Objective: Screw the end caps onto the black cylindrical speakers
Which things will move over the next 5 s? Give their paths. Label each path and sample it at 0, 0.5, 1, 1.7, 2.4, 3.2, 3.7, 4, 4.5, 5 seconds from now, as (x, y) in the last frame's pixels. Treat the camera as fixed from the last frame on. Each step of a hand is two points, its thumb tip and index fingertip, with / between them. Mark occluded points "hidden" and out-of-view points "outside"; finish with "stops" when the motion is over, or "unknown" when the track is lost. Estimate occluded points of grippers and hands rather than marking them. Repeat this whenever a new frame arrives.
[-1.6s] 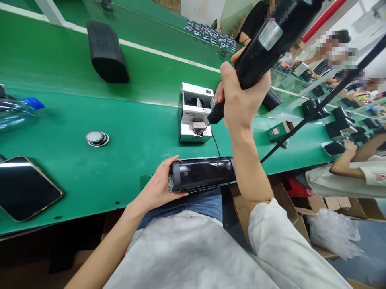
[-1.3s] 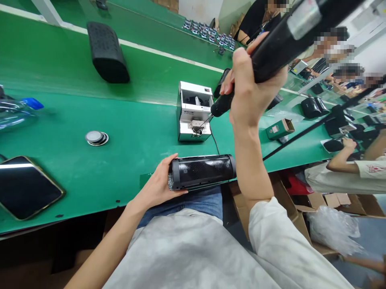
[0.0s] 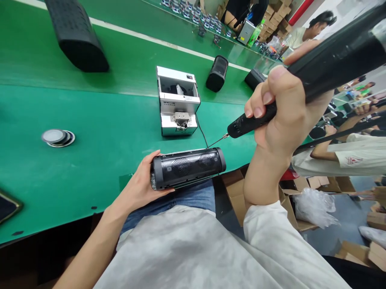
black electric screwdriver: (308, 80) (319, 81) (291, 38) (235, 17) (299, 68) (239, 127) (265, 101) (299, 66) (234, 23) (223, 8)
black cylindrical speaker: (189, 168) (186, 169) (177, 171) (189, 168) (188, 168) (198, 169) (193, 166) (191, 167) stops
left hand: (173, 186)/(159, 150) (172, 184)/(159, 150) (166, 185)/(155, 150) (171, 185)/(159, 150) (172, 185)/(159, 149) (178, 195)/(164, 156) (177, 190)/(164, 153) (173, 186)/(162, 152) stops
right hand: (273, 67)/(284, 64) (303, 58)/(313, 61) outside/(269, 4) (189, 2)/(202, 28) (263, 59)/(285, 55) (237, 106)/(250, 106) unknown

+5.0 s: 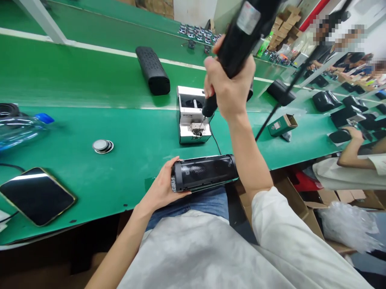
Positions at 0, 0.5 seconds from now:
black electric screwdriver: (235, 50) (236, 62)
right hand: (204, 47)/(214, 55) (200, 57)/(214, 60)

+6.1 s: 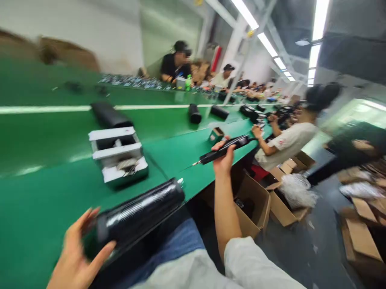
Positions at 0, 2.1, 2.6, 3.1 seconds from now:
black electric screwdriver: (223, 150) hidden (24, 225) (93, 165)
black cylindrical speaker: (139, 217) (141, 216) (144, 216) (147, 208)
left hand: (121, 223)/(105, 194) (145, 235)/(103, 206) (143, 234)/(111, 205) (135, 236)/(103, 206)
right hand: (235, 138)/(225, 138) outside unknown

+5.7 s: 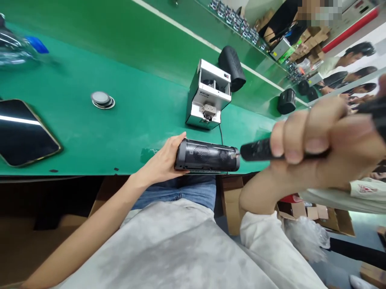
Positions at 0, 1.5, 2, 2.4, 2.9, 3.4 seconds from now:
black electric screwdriver: (320, 143) hidden (265, 173) (275, 164) (378, 51) (291, 34)

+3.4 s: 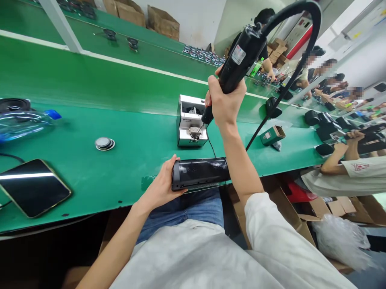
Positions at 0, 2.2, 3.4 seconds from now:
black electric screwdriver: (231, 74) (288, 161) (239, 166)
right hand: (210, 65)/(216, 76) (264, 160)/(270, 160) (243, 155)/(239, 157)

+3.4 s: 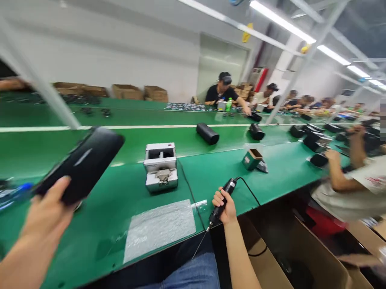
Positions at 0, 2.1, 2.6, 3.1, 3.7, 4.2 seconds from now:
black electric screwdriver: (221, 202) (236, 196) (236, 191) (240, 199) (230, 205) (257, 198)
black cylindrical speaker: (207, 133) (210, 134) (209, 134) (215, 159) (187, 206) (180, 206)
right hand: (222, 188)/(219, 191) (236, 179)/(232, 185) (237, 183)/(231, 185) (238, 179)/(234, 185) (212, 209)/(219, 197) (254, 190)/(256, 181)

